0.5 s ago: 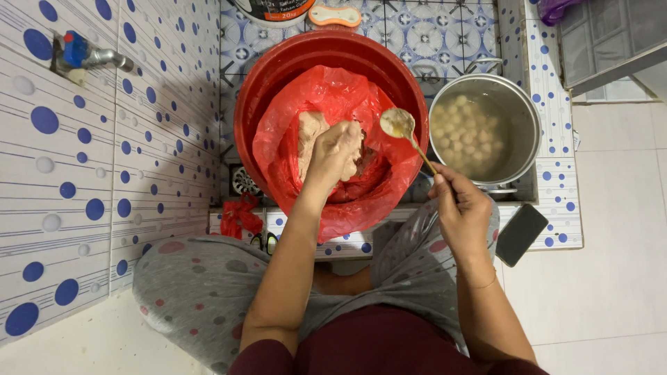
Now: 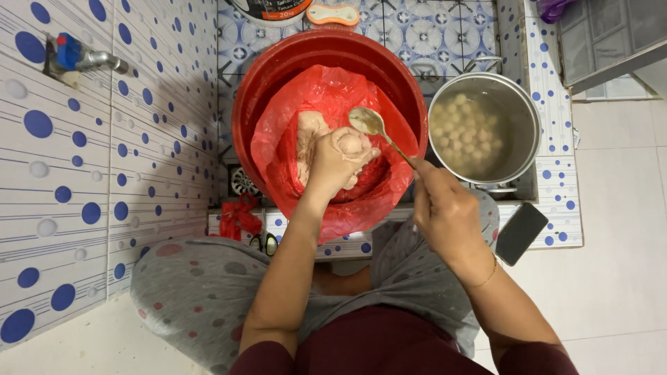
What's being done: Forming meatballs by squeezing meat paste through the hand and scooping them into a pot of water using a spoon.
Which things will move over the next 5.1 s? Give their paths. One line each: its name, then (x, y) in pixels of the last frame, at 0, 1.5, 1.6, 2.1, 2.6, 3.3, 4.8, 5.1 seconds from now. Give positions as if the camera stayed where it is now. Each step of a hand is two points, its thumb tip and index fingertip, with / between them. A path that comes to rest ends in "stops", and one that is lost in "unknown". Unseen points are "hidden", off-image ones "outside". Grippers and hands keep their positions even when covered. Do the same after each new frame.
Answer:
gold metal spoon: (388, 140) (486, 125) (483, 124) (432, 148) (390, 185) (414, 161) (413, 155) (415, 156)
pale round meatball: (352, 144) (472, 125) (472, 125) hidden hidden hidden hidden hidden
left hand: (375, 153)/(365, 143) (347, 158)/(344, 160) (348, 159)/(346, 160) (370, 141)/(354, 152) (395, 157)/(390, 144) (349, 142)/(331, 137) (361, 143)/(357, 135) (363, 148)/(354, 147)
right hand: (420, 174)/(410, 163) (497, 139)/(493, 135) (495, 137)/(491, 134) (457, 167)/(452, 178) (416, 194)/(407, 196) (433, 184)/(427, 176) (427, 179)/(422, 170) (428, 179)/(423, 170)

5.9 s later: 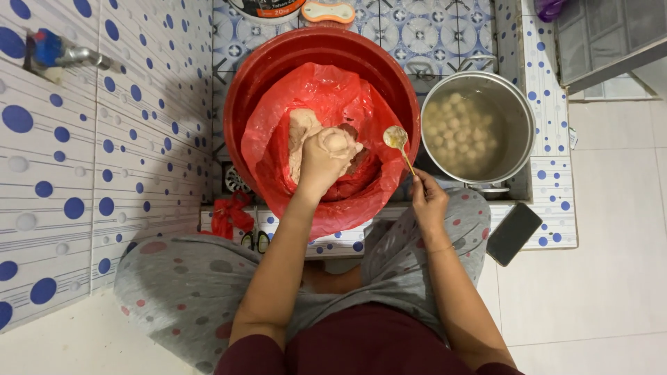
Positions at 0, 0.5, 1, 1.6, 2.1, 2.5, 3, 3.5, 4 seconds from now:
gold metal spoon: (403, 154) (417, 147) (376, 137) (355, 158) (474, 140) (504, 137) (423, 156) (363, 188) (356, 201)
pale round meatball: (335, 141) (337, 140) (339, 139) (336, 146) (458, 123) hidden hidden hidden hidden
left hand: (361, 147)/(353, 142) (357, 139)/(352, 141) (365, 149)/(356, 142) (341, 152)/(340, 148) (339, 144)/(336, 141) (337, 156)/(334, 153) (352, 141)/(336, 144) (341, 144)/(324, 142) (330, 135)/(326, 147)
right hand: (416, 177)/(412, 169) (430, 174)/(425, 166) (406, 170)/(397, 160) (379, 181)/(370, 174) (489, 159)/(486, 157) (517, 149)/(513, 146) (444, 178)/(435, 180) (384, 211)/(375, 203) (373, 231)/(367, 213)

